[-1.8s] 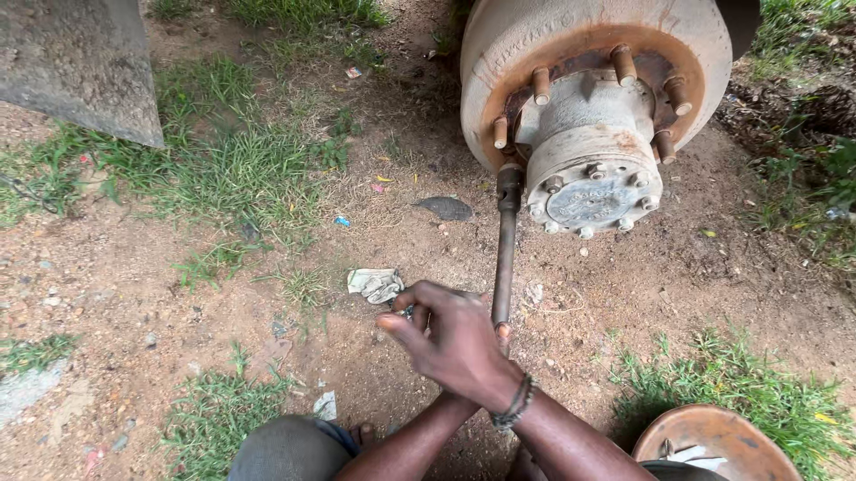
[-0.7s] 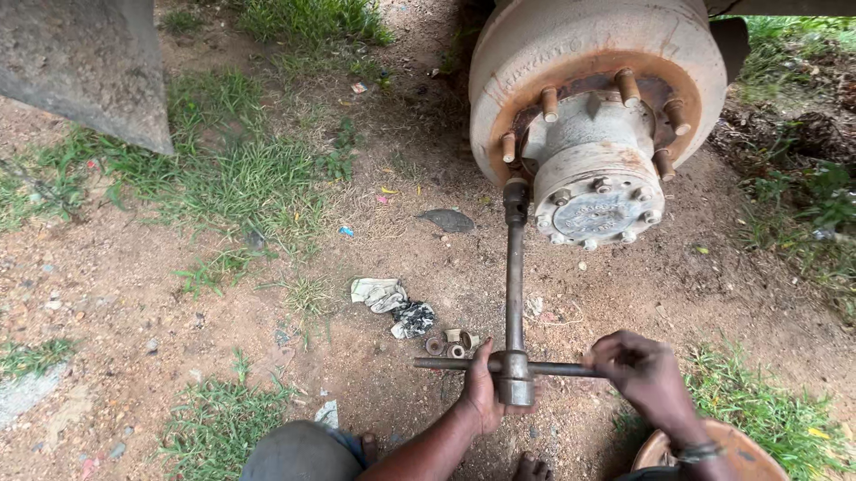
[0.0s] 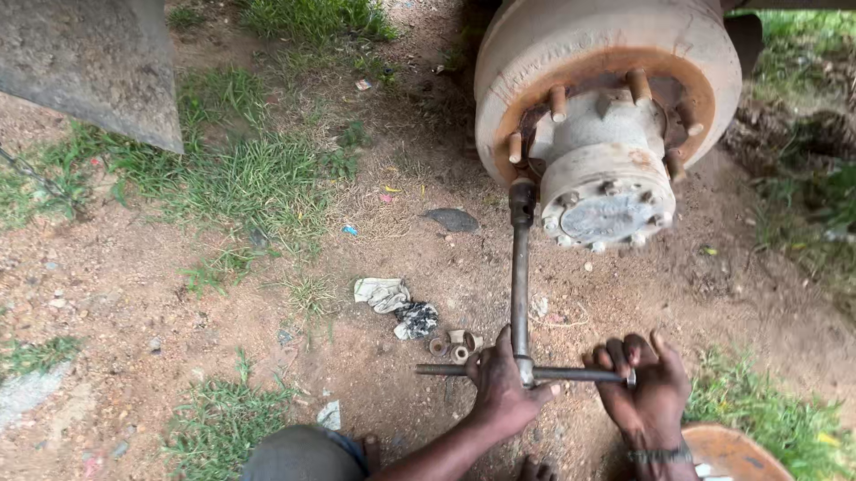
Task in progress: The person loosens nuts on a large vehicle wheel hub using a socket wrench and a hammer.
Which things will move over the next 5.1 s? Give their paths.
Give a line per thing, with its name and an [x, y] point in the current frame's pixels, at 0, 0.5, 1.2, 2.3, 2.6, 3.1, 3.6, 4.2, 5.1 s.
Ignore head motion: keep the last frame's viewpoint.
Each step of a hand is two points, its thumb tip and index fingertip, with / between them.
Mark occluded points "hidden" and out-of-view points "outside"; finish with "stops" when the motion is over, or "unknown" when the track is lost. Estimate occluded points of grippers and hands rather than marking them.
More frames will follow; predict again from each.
T-handle socket wrench: [520, 297] [514, 281] [522, 301] [517, 280] [513, 280] [512, 293] [519, 303] stops
left hand: [556, 392]/[510, 325] [533, 370]/[524, 360] [548, 364]/[535, 351] [534, 387]/[506, 371] [515, 345]/[519, 352] [518, 347]/[519, 365] [493, 346]/[537, 368] [556, 407]/[507, 350] [548, 365]/[531, 372]
right hand: [663, 339]/[640, 364] [503, 307]/[510, 337] [501, 393]/[510, 377] [460, 327]/[473, 339] [456, 315]/[459, 320] [526, 356]/[508, 351] [655, 337]/[641, 359] [643, 335]/[632, 349] [558, 372]/[548, 379]

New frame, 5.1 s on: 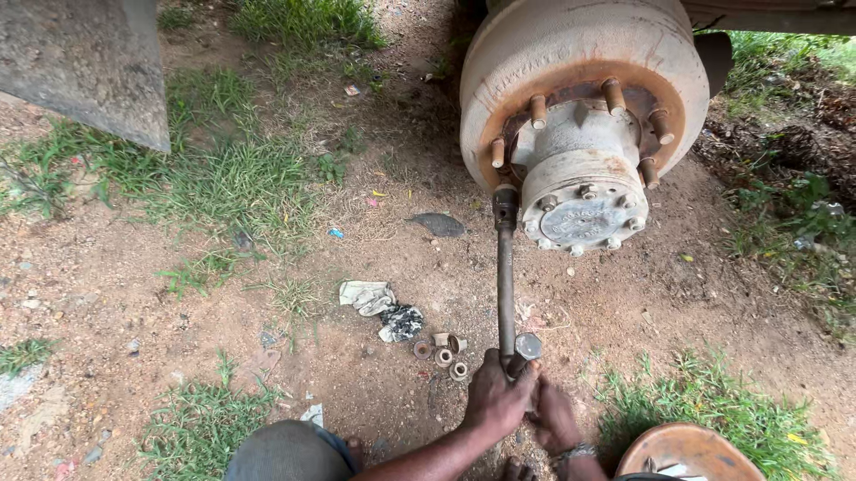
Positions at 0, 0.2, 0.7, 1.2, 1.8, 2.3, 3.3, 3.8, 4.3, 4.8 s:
left hand: [534, 360]/[518, 368] [534, 364]/[516, 370] [482, 347]/[524, 353] [494, 363]/[500, 359] [491, 352]/[502, 364] [464, 343]/[505, 367] [536, 377]/[524, 365] [514, 356]/[507, 365] [518, 354]/[516, 368] [472, 336]/[517, 365]
right hand: [543, 371]/[534, 379] [527, 373]/[505, 367] [639, 377]/[628, 380] [542, 297]/[534, 332] [513, 341]/[524, 330] [562, 365]/[554, 370] [490, 326]/[498, 332] [534, 351]/[538, 347] [501, 380]/[495, 389] [615, 341]/[615, 358]

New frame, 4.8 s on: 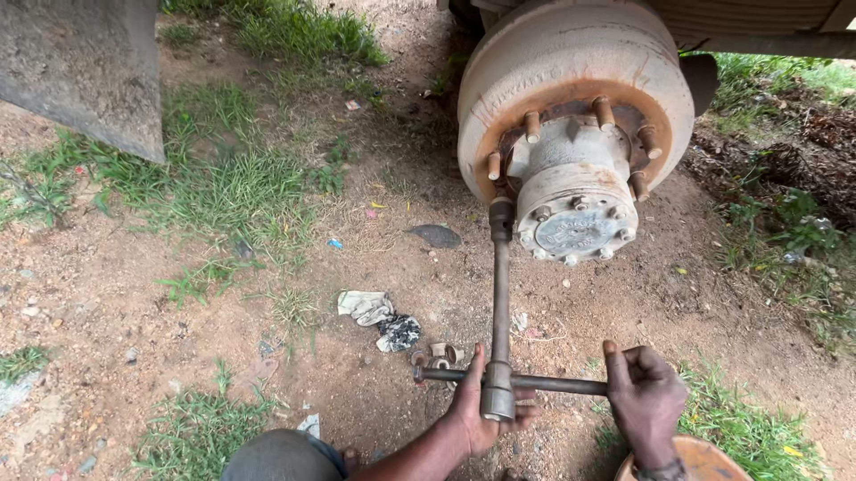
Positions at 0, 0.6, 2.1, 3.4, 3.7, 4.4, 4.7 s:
left hand: [475, 347]/[521, 377] [482, 372]/[504, 396] [495, 375]/[493, 381] [459, 366]/[460, 367] [451, 358]/[460, 368] [454, 368]/[454, 363] [454, 365]/[456, 362]
right hand: [618, 352]/[618, 369] [445, 332]/[459, 332] [506, 380]/[499, 381] [548, 384]/[549, 379] [551, 391]/[551, 383] [551, 386]/[548, 382] [551, 378]/[548, 395]

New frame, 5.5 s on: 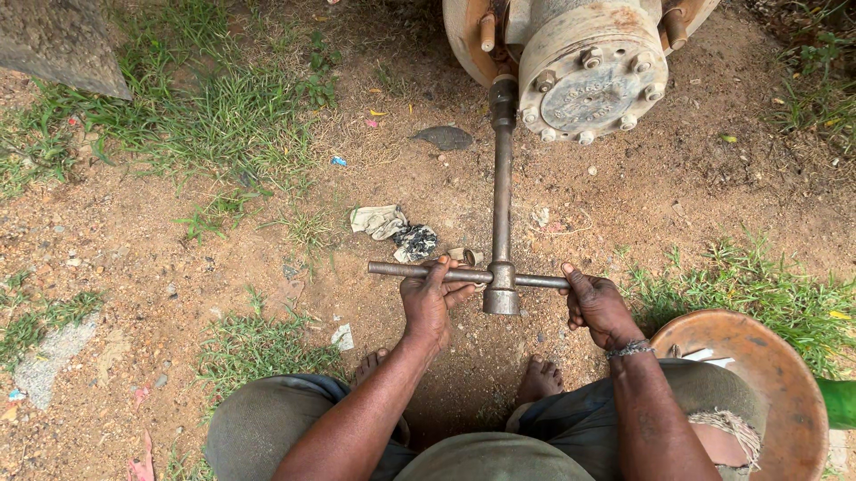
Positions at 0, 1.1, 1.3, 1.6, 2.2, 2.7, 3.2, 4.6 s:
left hand: [444, 261]/[452, 262] [426, 253]/[432, 257] [429, 252]/[438, 258] [435, 254]/[440, 262] [452, 271]/[444, 264] [433, 265]/[440, 264] [461, 288]/[467, 299] [527, 271]/[532, 282]
right hand: [568, 268]/[564, 294] [566, 272]/[564, 293] [565, 268]/[565, 301] [563, 274]/[560, 285] [563, 274]/[562, 292] [565, 270]/[562, 291] [578, 246]/[586, 271] [542, 305]/[557, 302]

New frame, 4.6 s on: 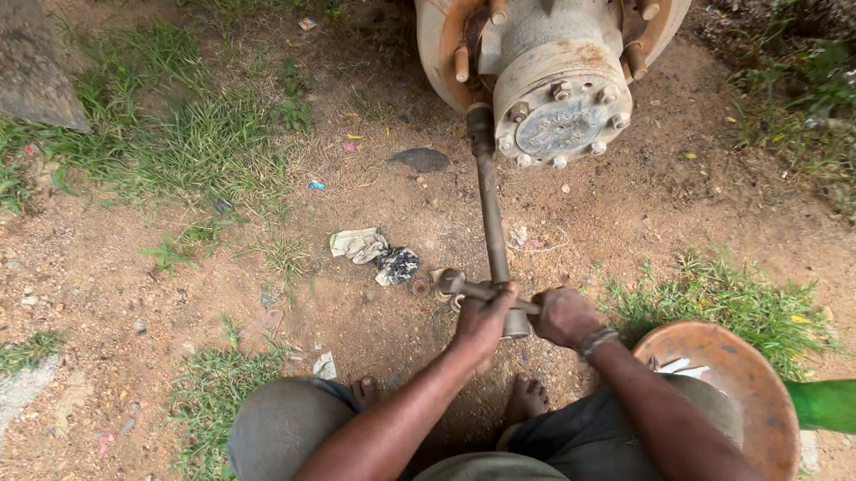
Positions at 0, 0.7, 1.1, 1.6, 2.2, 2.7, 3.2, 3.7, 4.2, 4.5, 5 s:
left hand: [513, 286]/[518, 296] [477, 275]/[510, 288] [464, 298]/[474, 303] [489, 284]/[492, 295] [450, 271]/[496, 285] [514, 303]/[492, 309] [525, 302]/[503, 295] [512, 294]/[498, 298] [515, 283]/[509, 288] [518, 286]/[518, 284] [469, 282]/[510, 299]
right hand: [527, 318]/[541, 315] [636, 263]/[626, 291] [557, 226]/[559, 273] [382, 282]/[394, 272] [546, 282]/[536, 286] [534, 252]/[547, 264] [508, 271]/[530, 276] [463, 266]/[488, 273] [524, 315]/[520, 310] [528, 304]/[520, 302] [601, 243]/[587, 272]

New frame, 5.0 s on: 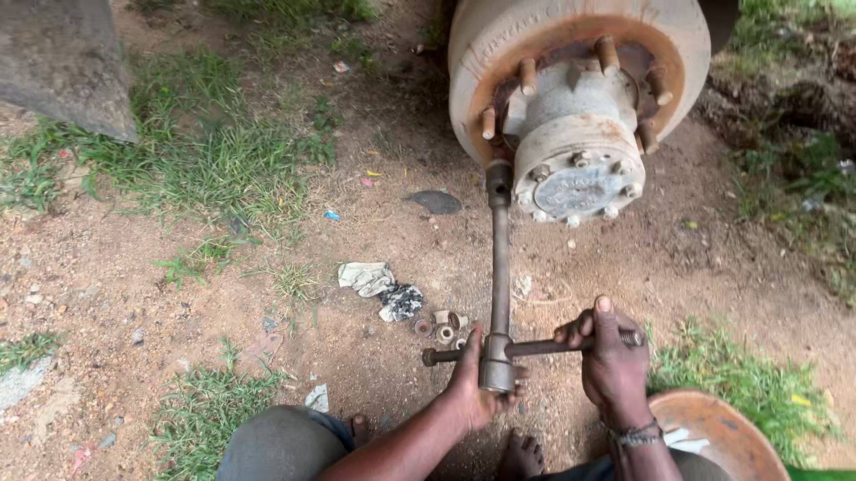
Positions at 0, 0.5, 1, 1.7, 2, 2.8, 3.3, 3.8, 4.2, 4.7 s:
T-handle socket wrench: [502, 283] [497, 269] [496, 269] [488, 276] [498, 276] [491, 268] [499, 280] [505, 274] [497, 275] [498, 256]
left hand: [474, 326]/[512, 347] [522, 342]/[506, 335] [494, 316]/[500, 333] [464, 317]/[514, 338] [473, 337]/[506, 366] [516, 343]/[501, 341] [526, 336]/[505, 341] [485, 312]/[529, 330] [462, 315]/[509, 341] [486, 335]/[501, 351]
right hand: [606, 304]/[590, 331] [435, 299]/[445, 318] [515, 354]/[526, 326] [555, 335]/[568, 334] [542, 294]/[559, 311] [461, 320]/[492, 314] [489, 386]/[490, 368] [589, 368]/[600, 368] [644, 300]/[617, 332] [460, 297]/[478, 314]

